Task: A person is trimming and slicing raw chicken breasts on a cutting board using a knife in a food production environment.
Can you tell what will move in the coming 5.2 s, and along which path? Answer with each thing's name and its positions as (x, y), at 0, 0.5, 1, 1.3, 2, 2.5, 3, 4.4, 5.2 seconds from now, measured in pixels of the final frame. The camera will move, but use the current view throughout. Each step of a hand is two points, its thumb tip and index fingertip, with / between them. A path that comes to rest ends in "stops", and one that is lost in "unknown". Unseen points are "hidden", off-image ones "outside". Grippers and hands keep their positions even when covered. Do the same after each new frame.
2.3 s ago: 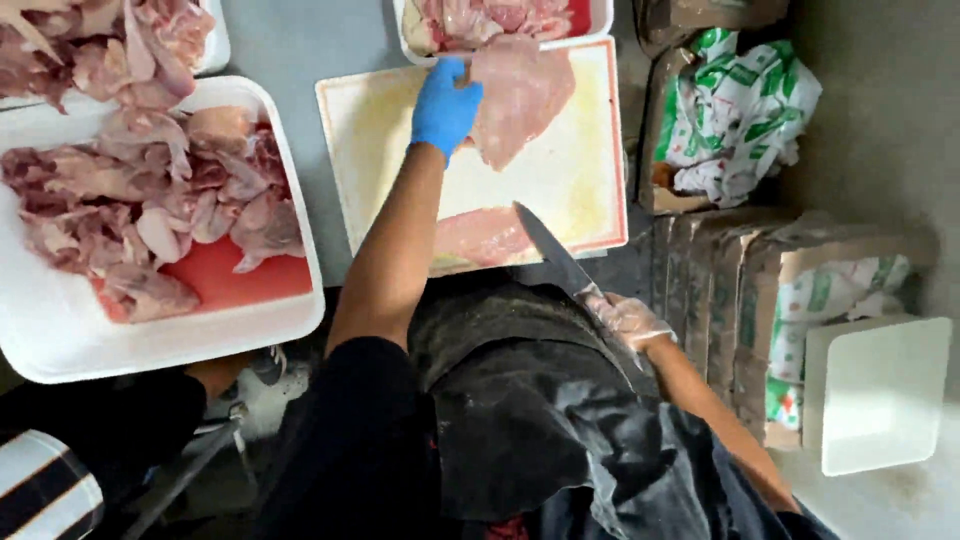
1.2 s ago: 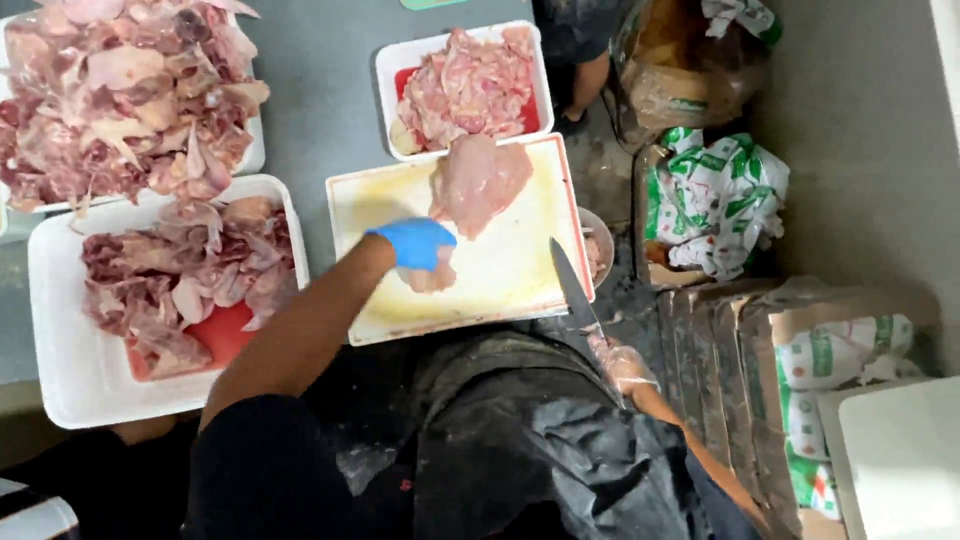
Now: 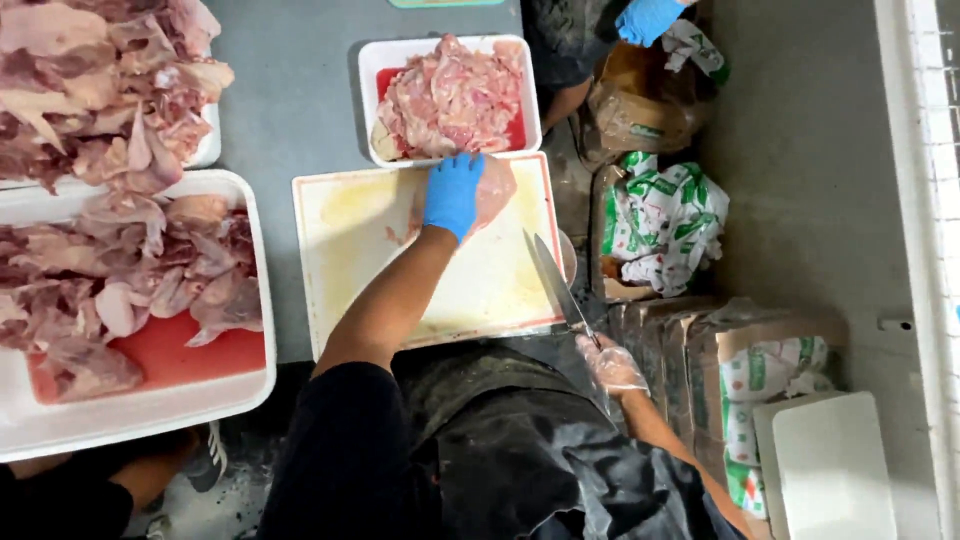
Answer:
knife with wooden handle: (564, 293) (571, 291) (565, 297) (574, 299) (589, 314) (580, 316) (549, 302) (457, 276) (443, 271)
thin chicken fillet: (435, 192) (432, 194) (432, 202) (430, 200) (424, 189) (414, 194) (420, 208) (407, 208) (407, 208)
bony chicken piece with wing: (146, 154) (146, 154) (146, 154) (146, 154) (146, 154) (146, 154) (146, 154) (156, 151) (59, 130)
left hand: (464, 199)/(475, 166) (453, 192)/(468, 165) (483, 198)/(481, 168) (479, 193)/(475, 162) (480, 179)/(483, 162) (462, 194)/(469, 179) (466, 244)/(467, 219) (180, 192)/(152, 149) (115, 166)/(68, 133)
right hand: (581, 338)/(583, 351) (588, 342)/(590, 356) (578, 347)/(581, 359) (588, 348)/(590, 361) (602, 358)/(599, 370) (589, 364)/(597, 366) (576, 344)/(582, 347) (535, 277)/(532, 289) (515, 269)/(518, 278)

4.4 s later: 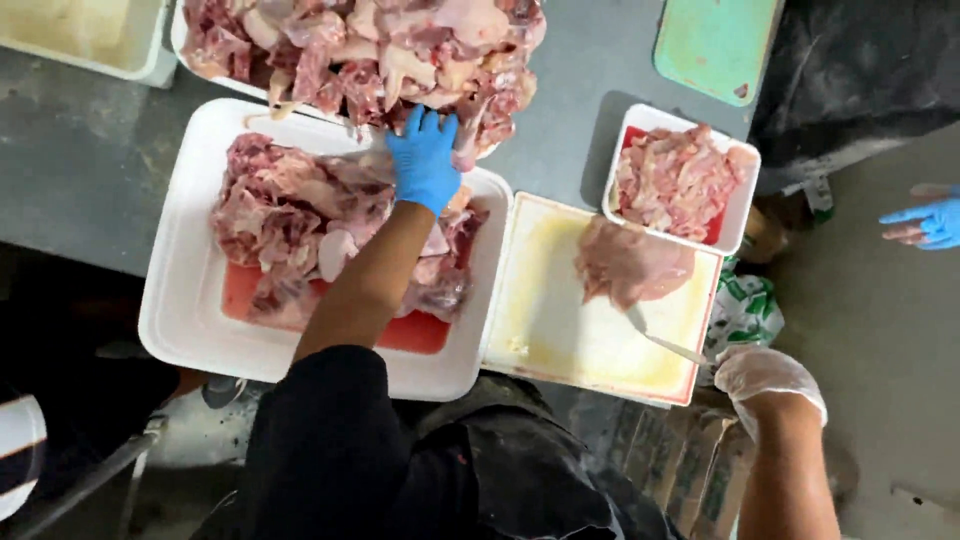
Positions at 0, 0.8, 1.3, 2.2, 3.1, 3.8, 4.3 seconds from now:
knife with wooden handle: (678, 349) (678, 345) (677, 341) (631, 353) (643, 354) stops
bony chicken piece with wing: (468, 132) (438, 96) (468, 99) hidden hidden hidden hidden
left hand: (446, 166)/(450, 122) (436, 134)/(423, 93) (442, 138)/(458, 102) (542, 313)/(521, 274) (511, 500)/(524, 467) (582, 488)/(550, 454) (659, 502)/(639, 457)
right hand: (765, 385)/(742, 387) (761, 376)/(744, 378) (741, 370)/(727, 357) (651, 392)/(658, 370) outside outside/(727, 507) (732, 537)/(721, 483)

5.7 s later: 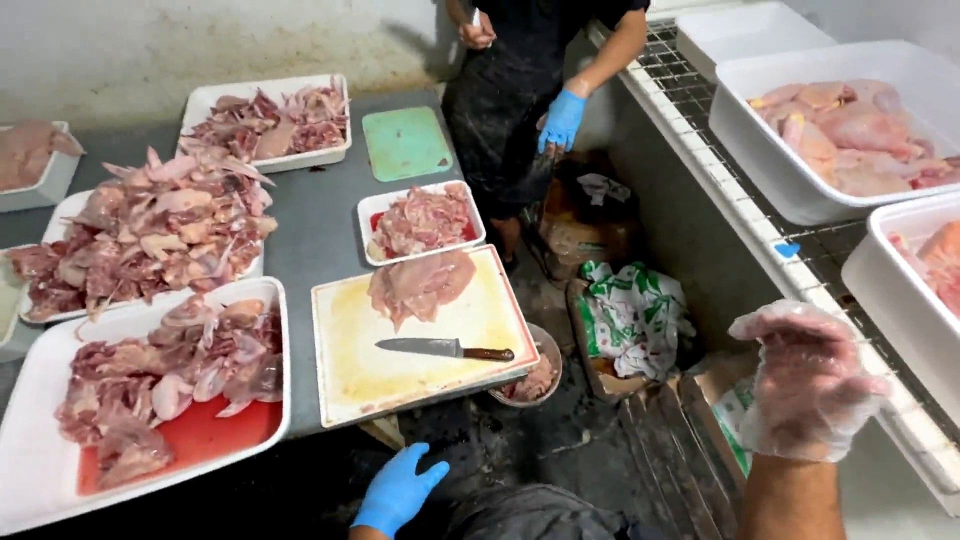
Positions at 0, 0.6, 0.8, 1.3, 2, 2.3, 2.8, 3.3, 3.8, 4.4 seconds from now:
chicken carcass piece with skin: hidden hidden hidden hidden hidden hidden (188, 246) (206, 219) (180, 195) (184, 172)
left hand: (448, 459)/(427, 448) (439, 458)/(419, 444) (414, 454)/(397, 454) (385, 451)/(378, 469) (410, 452)/(403, 474) (391, 443)/(386, 460) (209, 395)/(190, 396) (207, 241)/(192, 200) (147, 201)/(141, 195) (124, 249)/(86, 251)
right hand: (883, 389)/(785, 325) (591, 390)/(581, 368) (585, 393)/(575, 372) (552, 393)/(569, 392) (525, 411)/(537, 406) (500, 423)/(511, 420) (432, 386)/(447, 384) (409, 387)/(425, 387) (414, 393)/(428, 394) (430, 403)/(444, 406)

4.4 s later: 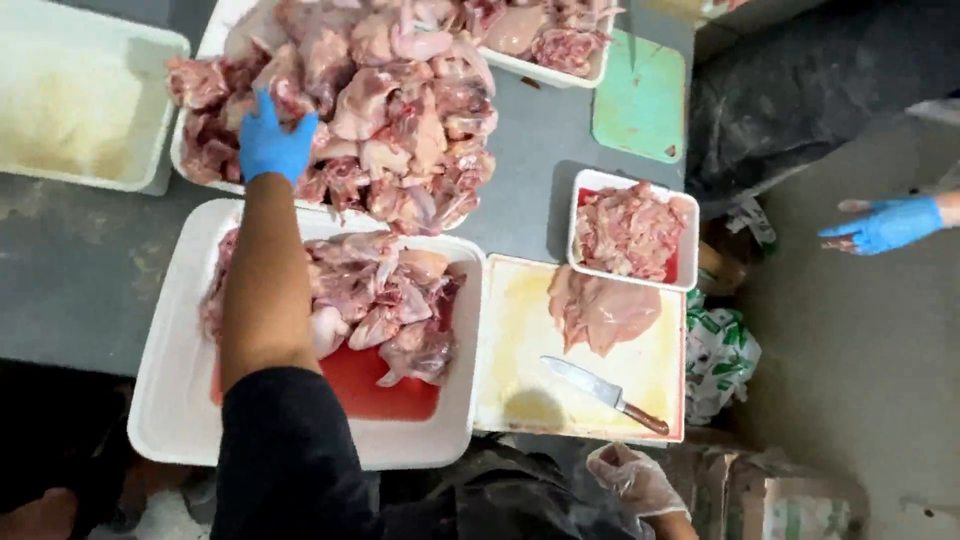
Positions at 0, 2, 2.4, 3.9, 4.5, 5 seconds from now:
plump chicken breast: hidden (505, 45) (533, 216) (546, 369) stops
left hand: (313, 117)/(261, 91) (507, 23)/(497, 7) (536, 220)/(518, 198) (623, 488)/(590, 436) (627, 487)/(596, 441) outside/(632, 487)
right hand: (591, 461)/(601, 468) (594, 445)/(636, 431) (602, 439)/(628, 421) outside/(917, 500) outside/(845, 486) outside/(925, 530)

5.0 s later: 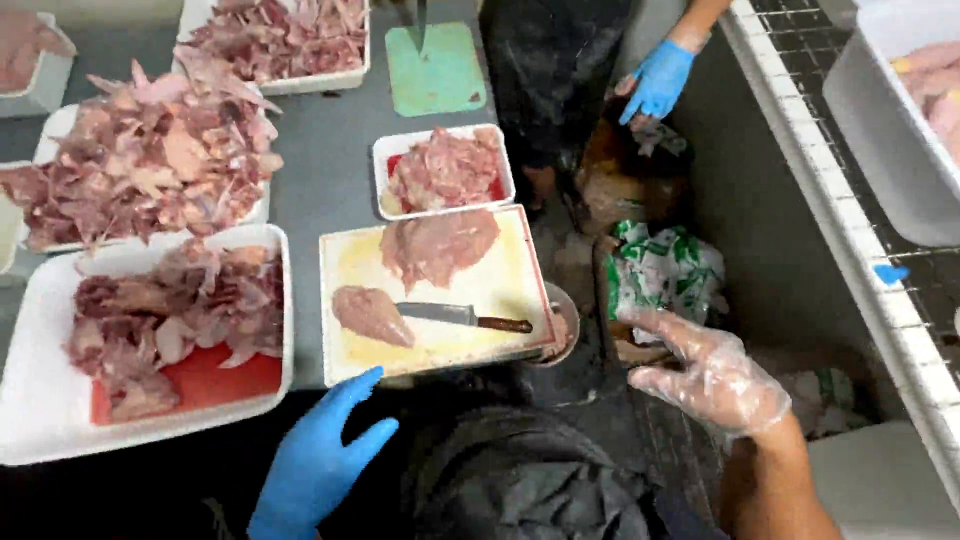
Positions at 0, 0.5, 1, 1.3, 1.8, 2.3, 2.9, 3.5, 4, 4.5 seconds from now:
knife with wooden handle: (461, 315) (461, 315) (461, 315) (461, 315) (456, 318) (484, 352) (451, 346) (423, 327) (406, 334) (499, 361)
plump chicken breast: (372, 315) (372, 315) (372, 315) (372, 315) (374, 291) (396, 319) (407, 332) (403, 339) (376, 319) (377, 328)
small chicken tenderloin strip: hidden hidden hidden hidden hidden hidden hidden hidden (313, 318) (442, 323)
left hand: (380, 414)/(359, 369) (360, 412)/(339, 422) (392, 375)/(364, 394) (409, 375)/(390, 375) (396, 317)/(358, 292) (402, 343)/(399, 325) (407, 352)/(413, 339) (403, 334)/(389, 337) (348, 306)/(342, 308) (444, 324)/(445, 308)
right hand: (626, 369)/(617, 306) (586, 353)/(593, 338) (594, 340)/(618, 351) (589, 360)/(605, 358) (501, 350)/(510, 330) (509, 414)/(525, 418) (474, 406)/(489, 393) (452, 393)/(459, 382) (436, 385)/(448, 380) (492, 420)/(512, 420)

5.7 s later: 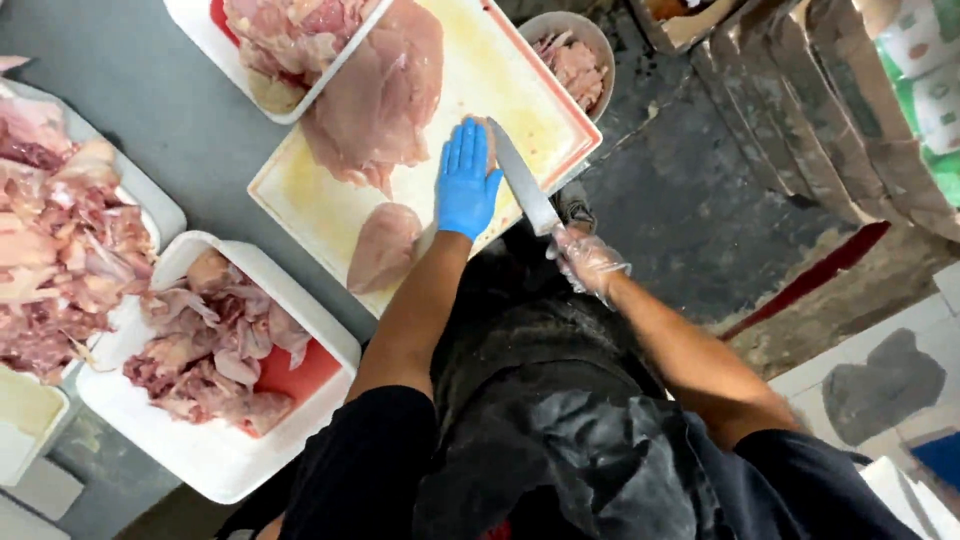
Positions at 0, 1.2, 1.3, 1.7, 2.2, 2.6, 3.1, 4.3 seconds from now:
knife with wooden handle: (528, 192) (519, 210) (519, 218) (524, 236) (542, 264) (551, 243) (520, 203) (501, 187)
small chicken tenderloin strip: (480, 150) (481, 152) (482, 153) (483, 151) (479, 159) (473, 153) (486, 165) (476, 171)
left hand: (498, 167)/(480, 128) (498, 169)/(484, 130) (495, 170)/(482, 130) (492, 165)/(479, 124) (473, 136)/(464, 120) (476, 192)/(478, 191) (475, 168)/(475, 149) (469, 168)/(470, 154)
right hand: (552, 234)/(549, 247) (543, 239)/(541, 250) (544, 245)/(542, 254) (550, 267)/(548, 277) (570, 293)/(576, 304) (573, 282)/(576, 284) (553, 247)/(550, 246) (539, 265)/(535, 263)

